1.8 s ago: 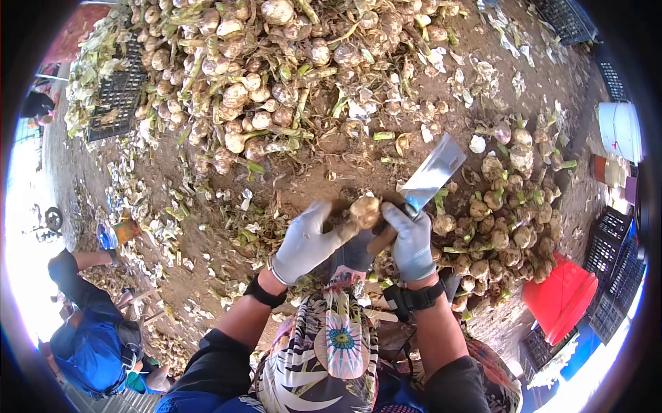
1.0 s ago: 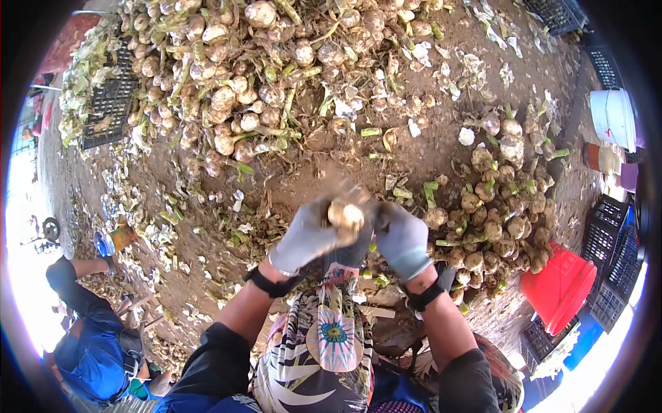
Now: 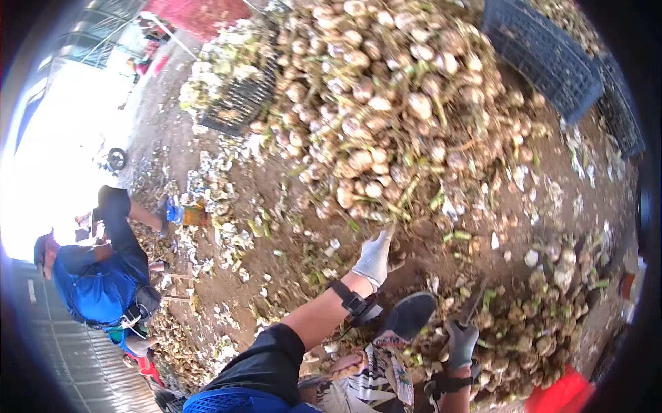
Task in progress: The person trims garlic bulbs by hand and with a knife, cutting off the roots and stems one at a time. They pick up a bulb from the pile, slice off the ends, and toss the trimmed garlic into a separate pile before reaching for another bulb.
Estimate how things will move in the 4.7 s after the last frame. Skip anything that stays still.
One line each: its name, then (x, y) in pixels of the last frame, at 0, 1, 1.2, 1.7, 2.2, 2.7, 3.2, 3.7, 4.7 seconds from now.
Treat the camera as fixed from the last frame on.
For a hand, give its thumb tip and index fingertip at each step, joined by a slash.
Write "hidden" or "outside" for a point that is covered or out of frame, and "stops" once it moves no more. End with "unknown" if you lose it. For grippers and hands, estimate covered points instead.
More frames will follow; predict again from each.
broad-bladed knife: (472, 303) (456, 281) (465, 296) (489, 277) (480, 286) (455, 296) (441, 301) (442, 305) (441, 288)
garlic bulb: (392, 233) (441, 276) (444, 282) (443, 293) (438, 300) (431, 325) (429, 310) (426, 294) (437, 297)
left hand: (399, 224)/(400, 231) (439, 294)/(441, 267) (441, 301)/(445, 270) (436, 309)/(442, 294) (430, 318)/(439, 304) (423, 341)/(440, 327) (424, 345)/(434, 333) (427, 309)/(436, 286) (424, 326)/(441, 301)
right hand: (447, 322)/(448, 319) (450, 303)/(460, 287) (447, 309)/(457, 293) (457, 293)/(459, 285) (442, 315)/(448, 291) (425, 327)/(430, 311) (427, 321)/(437, 315) (450, 321)/(459, 312) (452, 311)/(455, 307)

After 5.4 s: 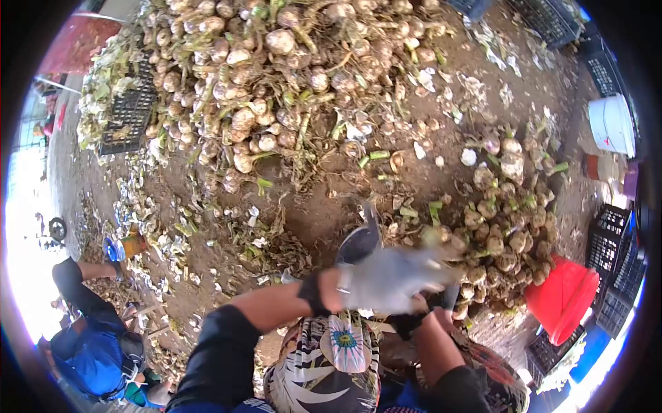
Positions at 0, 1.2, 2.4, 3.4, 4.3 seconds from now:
broad-bladed knife: (371, 221) (391, 183) (414, 206) (465, 214) (427, 228)
garlic bulb: hidden (340, 219) (365, 239) hidden (398, 191)
left hand: (423, 303)/(456, 276) (346, 235)/(345, 210) (357, 240)/(371, 226) (413, 184)/(440, 174) (404, 195)/(395, 184)
right hand: (387, 251)/(382, 248) (358, 219)/(354, 207) (388, 234)/(380, 233) (428, 234)/(429, 228) (412, 251)/(416, 250)

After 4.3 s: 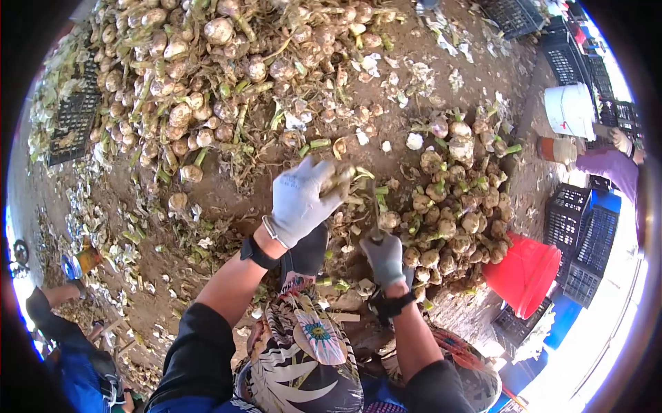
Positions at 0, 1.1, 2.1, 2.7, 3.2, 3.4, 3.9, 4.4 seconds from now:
broad-bladed knife: (374, 215) (382, 194) (274, 228) (338, 187) (340, 202) (340, 208) (337, 171) (281, 235)
garlic bulb: (178, 202) (178, 202) (280, 207) (286, 230) (326, 227) hidden hidden hidden
garlic bulb: (190, 173) (190, 173) (190, 173) (190, 173) (190, 173) (190, 173) (282, 208) (280, 207)
left hand: (345, 184)/(336, 173) (188, 204)/(170, 206) (286, 230)/(277, 197) (298, 242)/(295, 218) (321, 232)/(332, 218) (270, 183)/(276, 163) (286, 219)/(273, 188) (271, 217)/(281, 195)
right hand: (361, 239)/(365, 238) (349, 220)/(351, 214) (309, 231)/(309, 221) (318, 224)/(318, 215) (310, 256)/(313, 251) (325, 239)/(325, 236) (298, 209)/(298, 197) (316, 225)/(312, 210)

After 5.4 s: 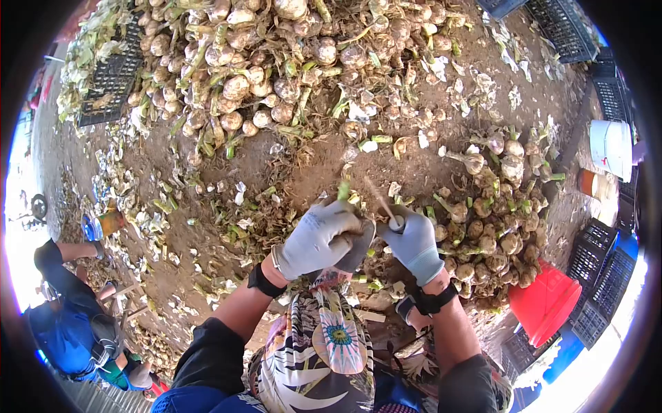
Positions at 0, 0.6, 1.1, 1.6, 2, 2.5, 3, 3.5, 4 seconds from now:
broad-bladed knife: (382, 202) (391, 217) (403, 180) (388, 167) (339, 218) (389, 194) (373, 226) (395, 183) (373, 180)
garlic bulb: (262, 118) (262, 118) (292, 154) (345, 199) (349, 200) (322, 214) hidden hidden hidden
garlic bulb: (282, 113) (282, 113) (282, 113) (282, 113) (282, 113) (282, 113) (282, 113) (291, 124) (333, 196)
left hand: (349, 241)/(357, 230) (316, 136)/(294, 119) (297, 158)/(294, 145) (348, 219)/(352, 190) (343, 234)/(333, 193) (313, 191)/(335, 197) (378, 177)/(367, 150) (296, 140)/(288, 140) (345, 219)/(339, 184)
right hand: (382, 225)/(385, 210) (375, 248)/(378, 244) (374, 212)/(375, 207) (359, 205)/(362, 190) (375, 228)/(375, 214) (364, 233)/(367, 226) (356, 244)/(357, 244) (370, 216)/(369, 213) (351, 207)/(358, 191)

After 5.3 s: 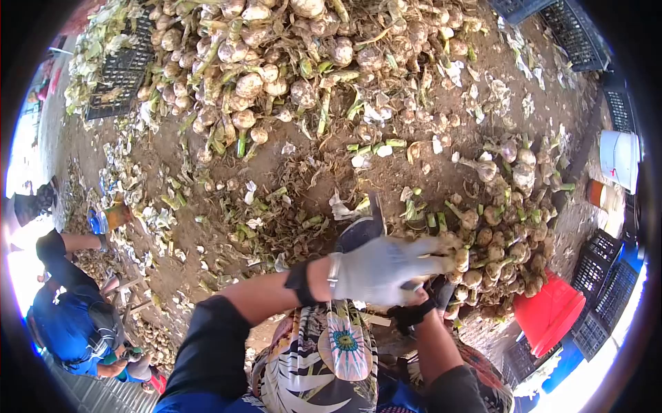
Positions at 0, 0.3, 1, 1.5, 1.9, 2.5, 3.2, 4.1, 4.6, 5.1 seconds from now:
broad-bladed knife: (376, 215) (408, 206) (426, 174) (415, 178) (349, 209) (344, 226) (391, 207) (415, 178) (347, 225) (416, 191)
garlic bulb: hidden hidden (377, 216) (351, 209) (349, 211) (352, 209) hidden hidden hidden hidden
large purplish garlic bulb: hidden hidden (329, 111) (329, 111) (329, 111) (329, 111) (329, 111) (366, 196) (357, 198) (373, 226)
left hand: (409, 269)/(428, 251) (341, 119)/(318, 113) (362, 230)/(364, 216) (345, 222)/(350, 210) (360, 228)/(354, 195) (350, 235)/(348, 201) (381, 243)/(391, 241) (367, 215)/(368, 180) (346, 229)/(338, 179) (368, 242)/(380, 214)
right hand: (388, 242)/(381, 244) (386, 237)/(387, 237) (387, 205)/(385, 192) (369, 216)/(370, 199) (369, 232)/(371, 207) (382, 230)/(383, 223) (383, 251)/(384, 246) (389, 211)/(394, 191) (389, 238)/(388, 225) (406, 218)/(407, 207)

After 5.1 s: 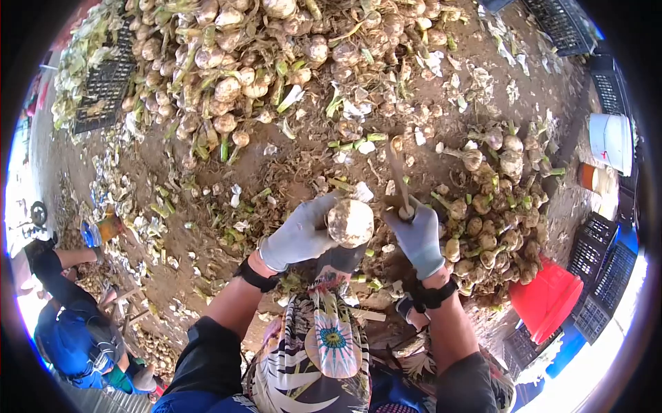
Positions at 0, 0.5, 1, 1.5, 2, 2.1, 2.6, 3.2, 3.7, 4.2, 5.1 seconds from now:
broad-bladed knife: (399, 184) (370, 192) (387, 192) (374, 240) (393, 202) (392, 199) (397, 203) (418, 221) (432, 219) (439, 222) (444, 206)
large purplish garlic bulb: (350, 222) (321, 213) (338, 204) (366, 185) hidden hidden hidden hidden hidden hidden hidden
small garlic bulb: (240, 137) (240, 137) (240, 137) (240, 137) (246, 138) (260, 145) (269, 139) (305, 180) hidden hidden hidden
left hand: (351, 238)/(361, 209) (325, 204)/(328, 198) (343, 209)/(347, 204) (380, 214)/(390, 190) (251, 147)/(239, 145) (256, 150)/(250, 144) (259, 148)/(254, 136) (298, 183)/(294, 179) outside outside (306, 178)/(297, 145)
right hand: (391, 212)/(391, 201) (357, 215)/(362, 204) (375, 228)/(374, 225) (355, 258)/(359, 254) (374, 234)/(374, 234) (374, 234)/(372, 233) (375, 236)/(376, 233) (391, 254)/(393, 251) (404, 251)/(405, 251) (413, 250)/(414, 248) (405, 239)/(401, 235)

